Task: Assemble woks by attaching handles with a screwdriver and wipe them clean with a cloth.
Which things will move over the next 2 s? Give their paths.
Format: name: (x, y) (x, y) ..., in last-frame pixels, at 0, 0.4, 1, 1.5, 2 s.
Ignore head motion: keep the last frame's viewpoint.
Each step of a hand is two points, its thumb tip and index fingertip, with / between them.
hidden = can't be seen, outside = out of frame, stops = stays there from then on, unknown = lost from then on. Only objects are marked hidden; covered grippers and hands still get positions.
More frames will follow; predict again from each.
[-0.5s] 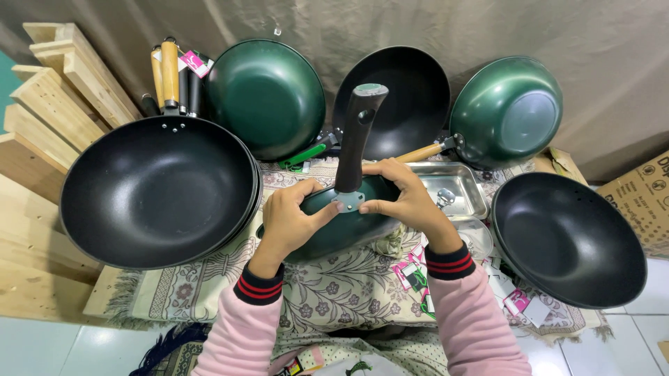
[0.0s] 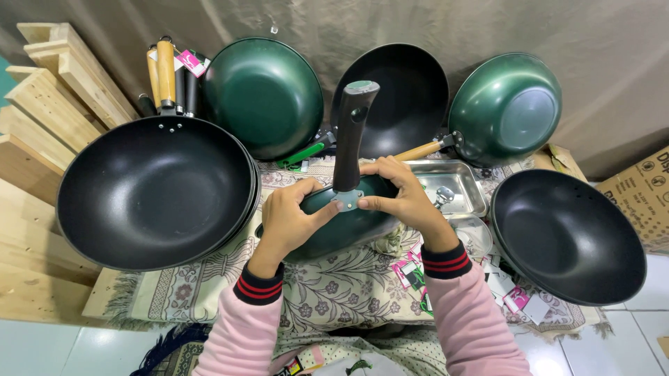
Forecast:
green wok with dark handle: (334, 216) (335, 215) (336, 217) (338, 216) (345, 203)
left hand: (342, 201)/(325, 203) (344, 203)/(326, 204) (349, 207)/(335, 209) (351, 205)/(338, 209) (338, 203)/(327, 212)
right hand: (351, 205)/(350, 172) (355, 203)/(354, 175) (351, 210)/(351, 185) (351, 210)/(356, 184) (452, 198)/(457, 188)

